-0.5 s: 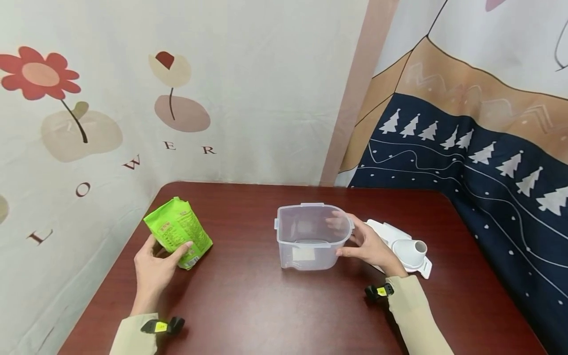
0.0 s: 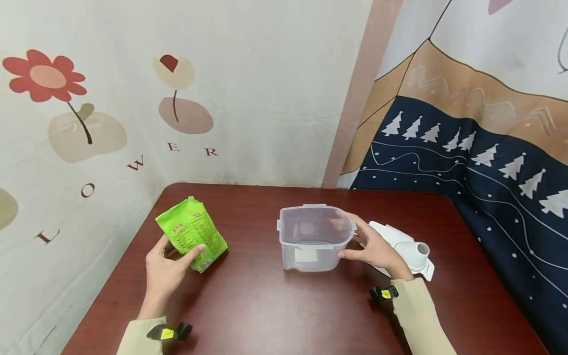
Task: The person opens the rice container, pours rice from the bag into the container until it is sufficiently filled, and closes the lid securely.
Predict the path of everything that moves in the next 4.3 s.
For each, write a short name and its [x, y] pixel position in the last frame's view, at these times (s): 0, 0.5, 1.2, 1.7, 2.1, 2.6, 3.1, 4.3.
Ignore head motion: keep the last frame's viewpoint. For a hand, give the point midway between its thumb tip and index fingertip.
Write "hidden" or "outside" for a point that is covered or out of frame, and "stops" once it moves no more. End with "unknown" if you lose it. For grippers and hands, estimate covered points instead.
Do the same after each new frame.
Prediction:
green rice bag: [192, 233] [193, 228] [201, 216] [207, 210] [213, 208] [220, 217] [225, 220] [242, 221]
left hand: [186, 238] [188, 233] [196, 222] [202, 215] [205, 212] [209, 219] [217, 223] [232, 220]
right hand: [331, 233] [340, 223] [317, 215] [277, 222] [248, 225] [236, 226] [227, 237] [232, 236]

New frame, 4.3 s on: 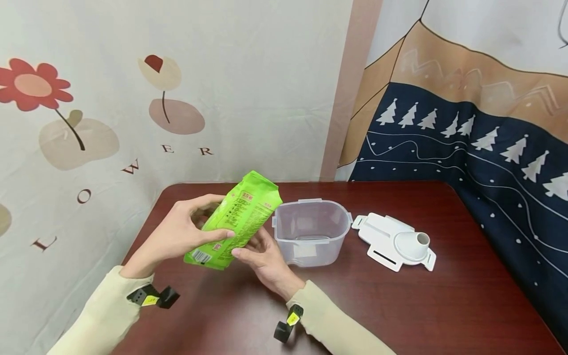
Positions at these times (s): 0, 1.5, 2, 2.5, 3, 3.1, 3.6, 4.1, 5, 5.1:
green rice bag: [235, 220] [245, 218] [250, 217] stops
left hand: [224, 220] [224, 223] [228, 220] [228, 219] [231, 216] [230, 216] [231, 215] [233, 213] stops

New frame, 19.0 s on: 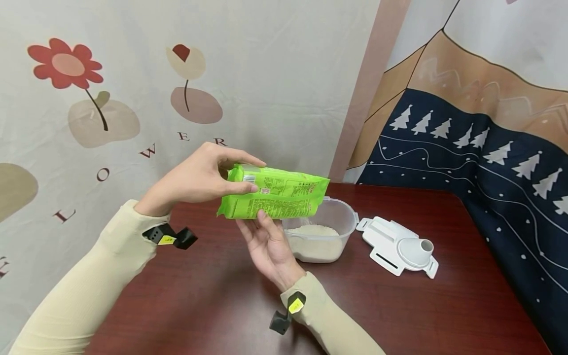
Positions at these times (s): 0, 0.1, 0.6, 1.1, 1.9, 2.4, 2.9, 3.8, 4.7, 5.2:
green rice bag: [274, 193] [274, 193] [274, 194] [275, 195] [279, 197] [279, 196] [279, 201] [286, 202] [302, 188] [313, 187]
left hand: [251, 180] [253, 181] [256, 182] [257, 180] [261, 182] [263, 185] [266, 188] [279, 185] [275, 191] [288, 200]
right hand: [252, 202] [252, 202] [251, 200] [251, 200] [240, 232] [266, 229] [294, 197] [286, 193] [311, 183] [323, 182]

